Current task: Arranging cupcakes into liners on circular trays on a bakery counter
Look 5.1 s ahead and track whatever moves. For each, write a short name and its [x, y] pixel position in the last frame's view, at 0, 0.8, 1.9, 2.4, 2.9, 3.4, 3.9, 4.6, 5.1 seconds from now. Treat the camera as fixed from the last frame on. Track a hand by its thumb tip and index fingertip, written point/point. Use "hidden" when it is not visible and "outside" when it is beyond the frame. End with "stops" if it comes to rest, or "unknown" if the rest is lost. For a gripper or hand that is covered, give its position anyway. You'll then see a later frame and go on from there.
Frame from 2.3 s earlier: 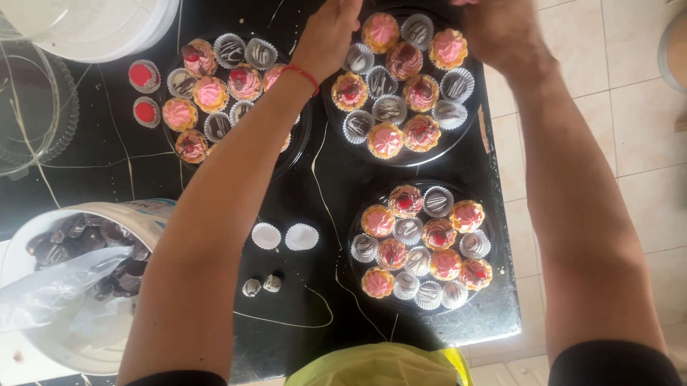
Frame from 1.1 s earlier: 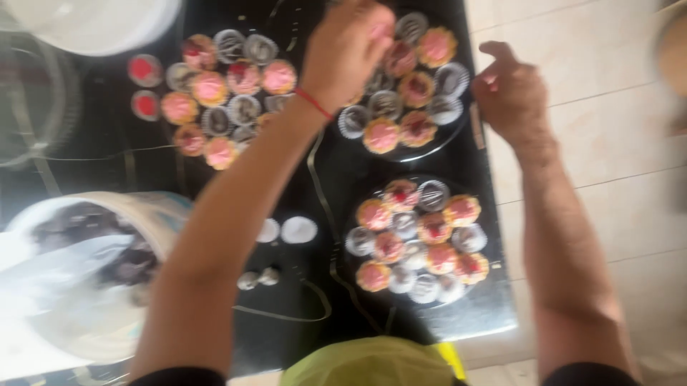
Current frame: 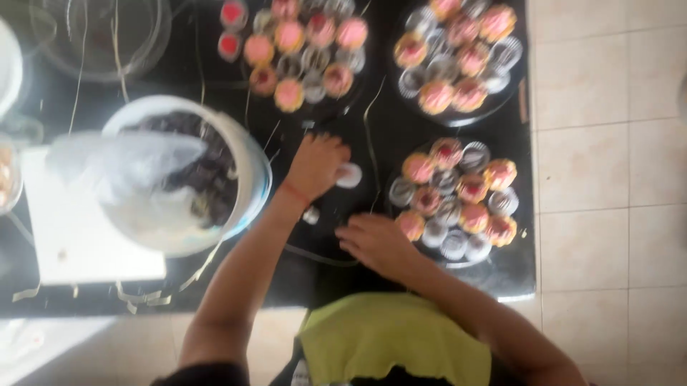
white-striped chocolate bonbon: hidden [360, 247] [345, 229] [341, 225] hidden hidden hidden hidden [333, 225]
left hand: [349, 172]/[344, 162] [320, 221]/[321, 220] [339, 215]/[336, 217] [329, 218]/[331, 218] [327, 223]/[333, 214] [301, 156]/[301, 136] [292, 121]/[253, 84] [296, 123]/[262, 81] [275, 105]/[230, 77]
right hand: [342, 244]/[339, 233] [357, 252]/[356, 230] [346, 237]/[349, 225] [343, 228]/[343, 218] [338, 233]/[338, 218] [343, 230]/[336, 211] [346, 227]/[339, 216] [347, 226]/[333, 217] [341, 231]/[330, 217]

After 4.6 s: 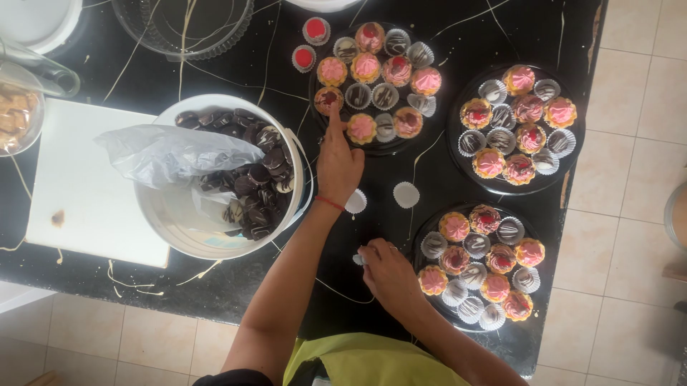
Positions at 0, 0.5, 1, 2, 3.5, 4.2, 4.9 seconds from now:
white-striped chocolate bonbon: hidden [362, 262] [428, 136] [334, 107] stops
white paper liner: [359, 258] [358, 262] [425, 137] [334, 107] stops
pink cupcake with red topping: [328, 101] [325, 102] [333, 108] [333, 112] [349, 124] stops
left hand: [350, 152]/[332, 105] [338, 132]/[305, 94] [342, 117]/[307, 84] [333, 128]/[296, 93] [335, 115]/[308, 86] [336, 86]/[313, 57] [342, 76]/[322, 48]
right hand: [372, 265]/[362, 253] [369, 271]/[361, 254] [417, 153]/[420, 128] [349, 70]/[342, 62] [461, 63]/[456, 32] [445, 46]/[432, 14] [441, 50]/[426, 18]

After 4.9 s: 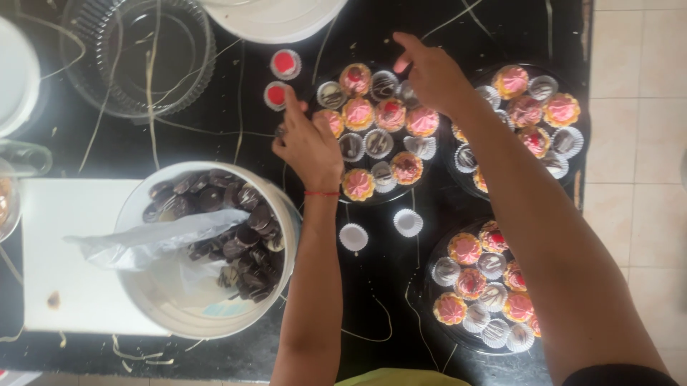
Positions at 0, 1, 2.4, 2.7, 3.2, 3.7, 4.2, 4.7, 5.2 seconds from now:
left hand: [315, 116]/[289, 88] [324, 95]/[307, 62] [404, 176]/[387, 121] [404, 190]/[382, 125] [381, 185]/[367, 127] [371, 201]/[342, 148] [374, 220]/[346, 177] [346, 224]/[346, 215] [341, 233]/[344, 235]
right hand: [418, 68]/[396, 35] [412, 62]/[390, 16] [446, 128]/[457, 81] [455, 107]/[461, 57] [449, 104]/[451, 56] [450, 102]/[454, 54] [415, 203]/[409, 179] [365, 347]/[358, 330] [331, 297]/[330, 303]

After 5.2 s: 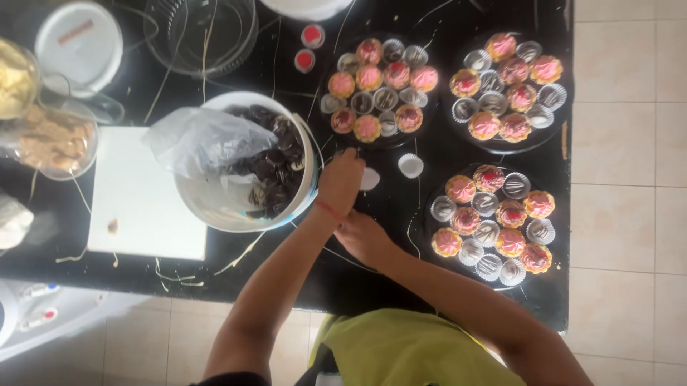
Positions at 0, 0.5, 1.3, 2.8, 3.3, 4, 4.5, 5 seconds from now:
white-striped chocolate bonbon: hidden [376, 255] [381, 220] [436, 255] [604, 214] [647, 213] [583, 142] [583, 96]
white paper liner: [367, 178] [364, 175] [379, 218] [429, 254] [592, 215] [638, 212] [575, 145] [574, 101]
left hand: [353, 169]/[356, 172] [353, 172]/[358, 166] [373, 208]/[373, 208] [394, 198]/[376, 160] [451, 182]/[444, 154] [393, 214]/[381, 225] [410, 213]/[403, 221] [408, 199]/[400, 211]
right hand: [342, 224]/[341, 229] [373, 260]/[373, 246] [378, 223]/[381, 213] [431, 263]/[429, 236] [588, 223]/[605, 200] [631, 218]/[645, 199] [581, 155]/[574, 124] [583, 106]/[570, 94]

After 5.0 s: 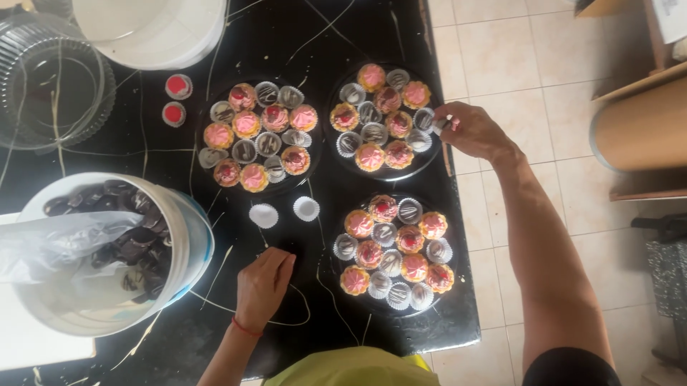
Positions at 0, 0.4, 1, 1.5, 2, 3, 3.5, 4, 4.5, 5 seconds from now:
white-striped chocolate bonbon: [443, 123] [444, 121] [432, 123] [426, 124] [441, 119] [424, 175] [405, 184] [410, 182] [480, 251] [474, 266]
white paper liner: [440, 125] [441, 123] [430, 125] [423, 127] [439, 120] [421, 179] [403, 187] [408, 184] [477, 252] [470, 268]
left hand: [293, 256]/[289, 268] [323, 225]/[329, 217] [386, 149]/[384, 131] [389, 149]/[385, 135] [379, 148]/[379, 130] [337, 184]/[340, 176] [360, 180]/[347, 152] [370, 174]/[348, 149] [318, 251]/[314, 242] [357, 303]/[333, 254]
right hand: [445, 133]/[433, 121] [446, 130]/[436, 116] [435, 130]/[420, 118] [429, 132]/[411, 120] [438, 127]/[422, 111] [429, 183]/[411, 173] [411, 196]/[393, 184] [422, 198]/[400, 179] [472, 262]/[469, 241] [476, 279]/[466, 255]

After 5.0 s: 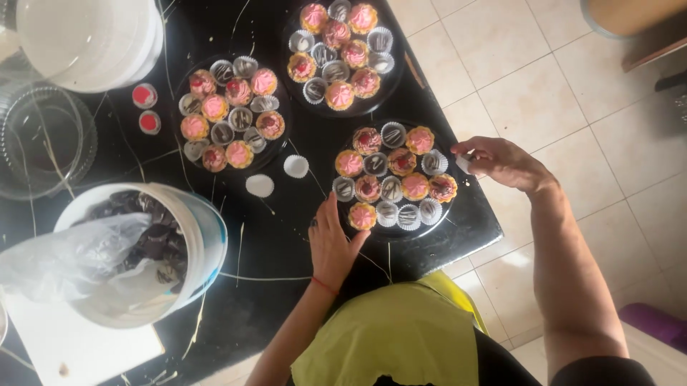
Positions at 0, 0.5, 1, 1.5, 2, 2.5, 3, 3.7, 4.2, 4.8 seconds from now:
white-striped chocolate bonbon: [467, 159] [453, 177] [434, 222] [438, 188] [441, 181] [444, 179] [440, 180] [423, 182] [435, 224] [416, 285]
white paper liner: [464, 162] [450, 180] [433, 225] [436, 190] [438, 184] [441, 182] [438, 182] [421, 185] [432, 226] [414, 287]
round black tray of pastries: [394, 179] [374, 187] [359, 207] stops
left hand: [370, 233]/[331, 194] [342, 230]/[308, 189] [313, 233]/[289, 188] [324, 249]/[297, 239] [327, 239]/[313, 246] [320, 243]/[312, 246] [300, 244]/[291, 233] [293, 220]/[278, 188] [382, 270]/[368, 230] [317, 260]/[316, 241]
right hand: [472, 168]/[457, 152] [455, 186]/[439, 165] [436, 229]/[419, 217] [441, 198]/[424, 181] [443, 191]/[427, 175] [445, 188]/[430, 171] [441, 190]/[423, 169] [426, 194]/[411, 179] [433, 231]/[419, 213] [421, 290]/[403, 281]

